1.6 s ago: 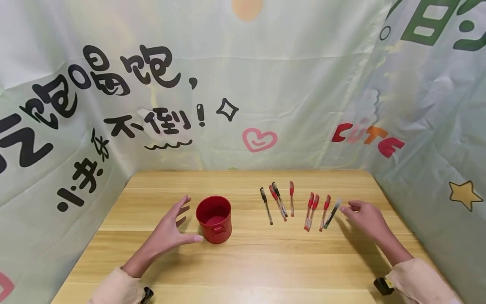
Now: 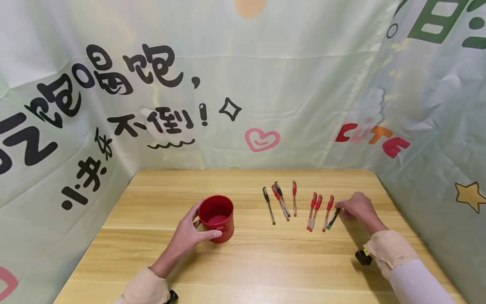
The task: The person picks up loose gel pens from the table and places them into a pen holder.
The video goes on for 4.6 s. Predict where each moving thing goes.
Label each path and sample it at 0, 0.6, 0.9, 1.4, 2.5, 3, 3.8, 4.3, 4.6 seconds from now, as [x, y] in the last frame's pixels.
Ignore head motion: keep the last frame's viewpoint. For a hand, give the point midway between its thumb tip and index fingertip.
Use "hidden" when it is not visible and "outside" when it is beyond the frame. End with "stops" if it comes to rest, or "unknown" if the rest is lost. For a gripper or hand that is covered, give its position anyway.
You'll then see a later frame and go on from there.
red pen holder cup: [216, 219] [217, 218] [217, 219] [217, 218] [223, 218] [229, 219] [239, 220] [243, 221] [248, 222]
black pen with translucent cap: [334, 216] [342, 219] [343, 219] [344, 210] [312, 193] [296, 189] [279, 185] [269, 186] [262, 190]
left hand: [215, 216] [217, 216] [218, 216] [218, 216] [225, 216] [231, 216] [241, 218] [246, 219] [251, 220]
right hand: [346, 210] [348, 210] [349, 209] [350, 199] [318, 180] [302, 178] [285, 176] [275, 177] [267, 182]

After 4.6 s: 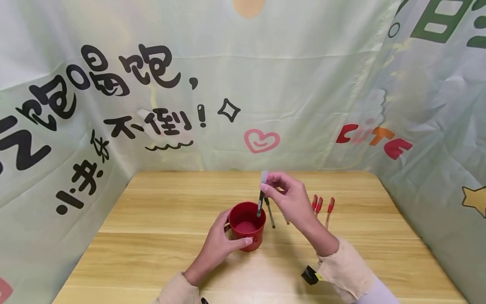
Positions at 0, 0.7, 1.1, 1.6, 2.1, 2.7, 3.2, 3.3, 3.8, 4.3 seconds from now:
black pen with translucent cap: [262, 193] [245, 214] [244, 219] [244, 223] stops
right hand: [266, 185] [246, 206] [245, 214] [243, 222] [244, 226] [249, 223] [274, 207] [282, 205] [312, 202] [330, 203]

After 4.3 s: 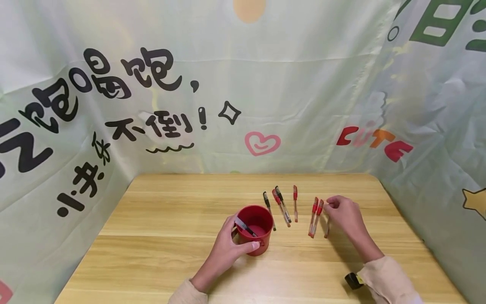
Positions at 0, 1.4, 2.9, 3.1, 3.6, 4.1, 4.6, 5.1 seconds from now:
red gel pen: [328, 223] [338, 221] [321, 200] [316, 196] [307, 190] [287, 188] [265, 185] [246, 194]
right hand: [331, 205] [340, 217] [324, 195] [320, 191] [311, 184] [291, 184] [268, 182] [247, 191]

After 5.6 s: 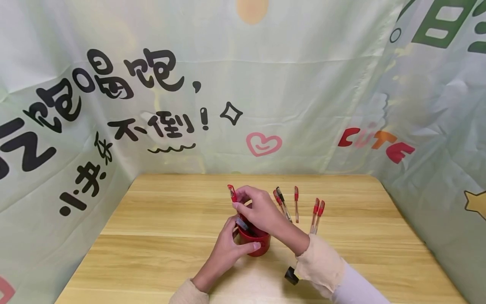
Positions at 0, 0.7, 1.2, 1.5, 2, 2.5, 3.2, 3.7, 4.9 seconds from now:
red gel pen: [238, 206] [235, 205] [237, 209] [239, 214] [242, 216] [244, 219] [243, 216] [241, 222] [241, 222]
right hand: [236, 202] [234, 203] [236, 209] [240, 215] [244, 218] [246, 222] [248, 219] [257, 210] [308, 199]

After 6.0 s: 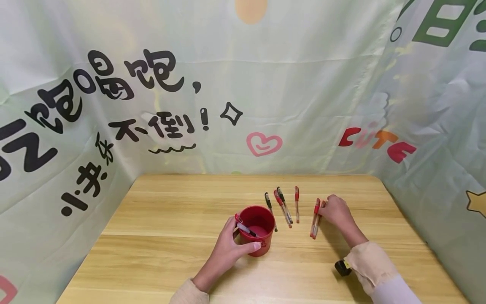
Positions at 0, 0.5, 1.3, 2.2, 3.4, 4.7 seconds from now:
red gel pen: [319, 219] [323, 222] [330, 222] [318, 207] [286, 189] [251, 212]
right hand: [329, 209] [330, 214] [332, 215] [319, 195] [290, 179] [247, 209]

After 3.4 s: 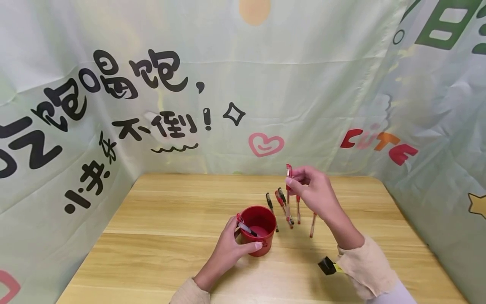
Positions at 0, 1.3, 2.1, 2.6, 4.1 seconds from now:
red gel pen: [289, 189] [253, 212] [246, 218] [246, 218] [249, 222]
right hand: [292, 180] [249, 209] [247, 220] [249, 221] [302, 188]

